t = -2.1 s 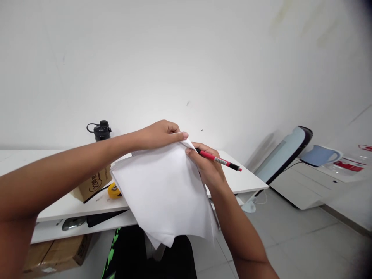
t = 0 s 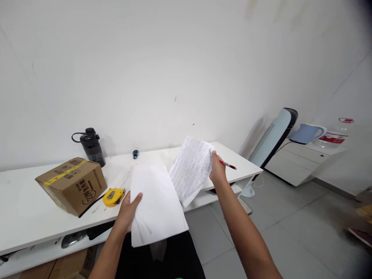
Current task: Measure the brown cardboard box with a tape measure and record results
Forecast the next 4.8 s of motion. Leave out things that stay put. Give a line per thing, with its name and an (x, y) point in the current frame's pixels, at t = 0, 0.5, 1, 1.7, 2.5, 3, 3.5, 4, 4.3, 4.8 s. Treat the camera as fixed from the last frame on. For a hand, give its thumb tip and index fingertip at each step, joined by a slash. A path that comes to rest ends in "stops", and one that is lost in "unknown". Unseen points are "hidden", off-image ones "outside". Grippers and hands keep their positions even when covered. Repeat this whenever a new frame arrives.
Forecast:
red and black pen: (226, 164) (191, 173) (182, 174) (185, 183) (183, 189) (178, 185) (176, 186) (156, 166) stops
stack of blank white paper: (155, 204) (161, 200) (154, 188) (165, 198) (169, 204) stops
printed paper sheet: (191, 170) (187, 177) (155, 166) stops
left hand: (143, 192)/(140, 188) (144, 194)/(140, 190) (140, 179)/(139, 173) (149, 196)/(143, 188) (153, 202)/(146, 188) (153, 206)/(152, 193) (155, 204)/(156, 199) (157, 190)/(157, 181) stops
right hand: (212, 151)/(208, 156) (189, 169)/(191, 163) (177, 168)/(175, 166) (176, 181)/(177, 174) (177, 187)/(178, 179) (175, 185)/(176, 180) (174, 179)/(175, 176) (145, 165)/(146, 169) (143, 166)/(148, 171) (143, 167)/(147, 172)

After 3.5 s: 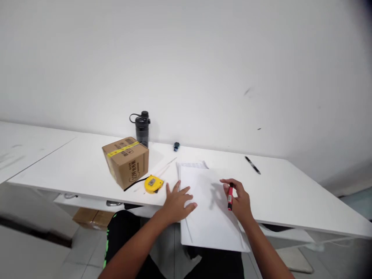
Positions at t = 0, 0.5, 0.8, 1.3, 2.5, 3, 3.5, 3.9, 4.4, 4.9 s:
yellow tape measure: (153, 184) (153, 184) (153, 184) (153, 184) (153, 184) (153, 184) (153, 184) (153, 184) (153, 184) (161, 181)
red and black pen: (230, 196) (204, 162) (201, 161) (200, 160) (200, 161) (202, 160) (200, 161) (201, 161) (203, 161) (199, 171)
left hand: (199, 204)/(199, 198) (200, 188)/(201, 178) (201, 188)/(202, 178) (202, 188)/(201, 178) (201, 189)/(201, 179) (202, 189)/(201, 179) (201, 189)/(200, 179) (201, 189)/(200, 179) (197, 184)/(197, 174) (161, 188)/(162, 180)
right hand: (229, 187)/(229, 182) (192, 157)/(192, 161) (190, 157)/(193, 164) (189, 158)/(192, 164) (190, 158)/(193, 164) (193, 156)/(193, 163) (191, 158)/(194, 164) (192, 158)/(195, 164) (193, 155)/(193, 162) (209, 181)/(217, 164)

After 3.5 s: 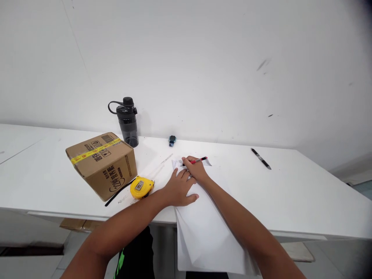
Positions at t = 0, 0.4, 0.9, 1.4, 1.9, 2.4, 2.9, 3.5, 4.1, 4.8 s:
yellow tape measure: (142, 187) (142, 187) (142, 187) (147, 187) (144, 240) outside (112, 247) (143, 175) (126, 167) (136, 130)
red and black pen: (195, 161) (196, 161) (199, 161) (194, 173) stops
left hand: (197, 197)/(196, 184) (197, 197)/(196, 184) (192, 193)/(192, 178) (146, 203)/(148, 192) outside unknown
right hand: (183, 158)/(188, 165) (185, 158)/(189, 165) (187, 155)/(187, 162) (208, 188)/(217, 165) outside/(131, 270) unknown

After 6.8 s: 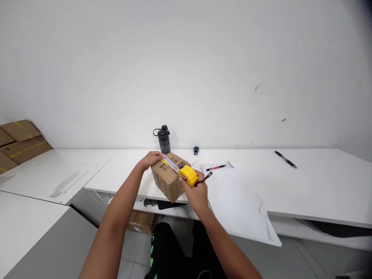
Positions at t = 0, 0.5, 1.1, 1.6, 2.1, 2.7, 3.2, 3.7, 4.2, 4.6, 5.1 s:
brown cardboard box with yellow tape: (169, 177) (174, 170) (153, 175) (167, 179) stops
yellow tape measure: (188, 176) (203, 199) (203, 194) (197, 190) (195, 180) (211, 157) (219, 157) (204, 162) (186, 163) (189, 164) (190, 164)
left hand: (166, 157)/(165, 159) (188, 190)/(186, 181) (145, 169)/(139, 172) (161, 175)/(158, 174) (164, 184)/(159, 189) (144, 166)/(141, 172) (153, 164)/(154, 164) stops
right hand: (182, 179)/(190, 172) (192, 202)/(205, 192) (195, 195)/(204, 191) (189, 196)/(196, 185) (193, 191)/(192, 173) (211, 163)/(210, 156) (217, 162)/(215, 155) (201, 167)/(201, 159) (183, 169)/(185, 161) (186, 171)/(187, 162) (187, 170)/(189, 162)

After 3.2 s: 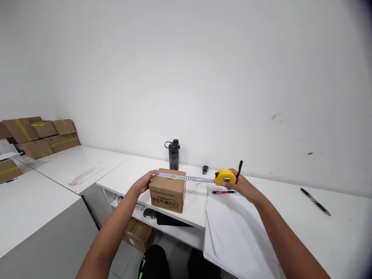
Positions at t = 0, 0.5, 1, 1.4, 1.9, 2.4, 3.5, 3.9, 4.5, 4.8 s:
yellow tape measure: (225, 177) (209, 179) (190, 176) (193, 178) (194, 179) (186, 209) (210, 204) (205, 176) (198, 171) (204, 175)
red and black pen: (223, 191) (223, 191) (223, 191) (223, 191) (223, 191) (223, 191) (223, 191) (222, 186) (232, 176) (227, 183)
left hand: (159, 171)/(161, 172) (161, 173)/(161, 173) (161, 173)/(160, 173) (161, 173)/(159, 173) (161, 173)/(160, 173) (170, 192)/(172, 190) (202, 195)/(203, 190) (208, 173)/(200, 171) (202, 172)/(190, 170) (209, 179)/(198, 171)
right hand: (222, 182)/(221, 175) (205, 184)/(206, 176) (186, 182)/(190, 174) (189, 184)/(192, 176) (190, 183)/(194, 176) (193, 209)/(185, 202) (214, 206)/(211, 194) (230, 187)/(225, 181) (228, 175)/(231, 177) (223, 176)/(217, 181)

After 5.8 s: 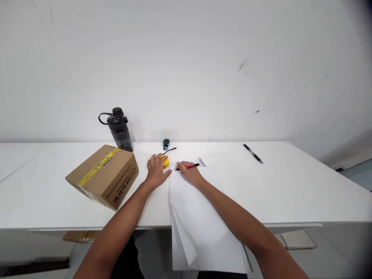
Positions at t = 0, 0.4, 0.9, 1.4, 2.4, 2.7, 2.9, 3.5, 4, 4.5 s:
yellow tape measure: (165, 162) (165, 162) (165, 162) (165, 162) (165, 162) (162, 162) (160, 162) (157, 164) (156, 168) (124, 161)
left hand: (170, 170)/(167, 158) (169, 169)/(168, 157) (169, 168)/(168, 157) (171, 170)/(168, 158) (171, 170)/(168, 158) (166, 166)/(154, 152) (165, 167)/(149, 152) (164, 168)/(150, 155) (159, 165)/(149, 161) (107, 171)/(126, 165)
right hand: (178, 163)/(178, 171) (177, 163)/(177, 172) (178, 164)/(177, 171) (179, 164)/(177, 171) (181, 163)/(179, 170) (183, 160)/(181, 166) (185, 162)/(184, 158) (189, 161)/(196, 152) (165, 174)/(165, 159) (131, 166)/(129, 141)

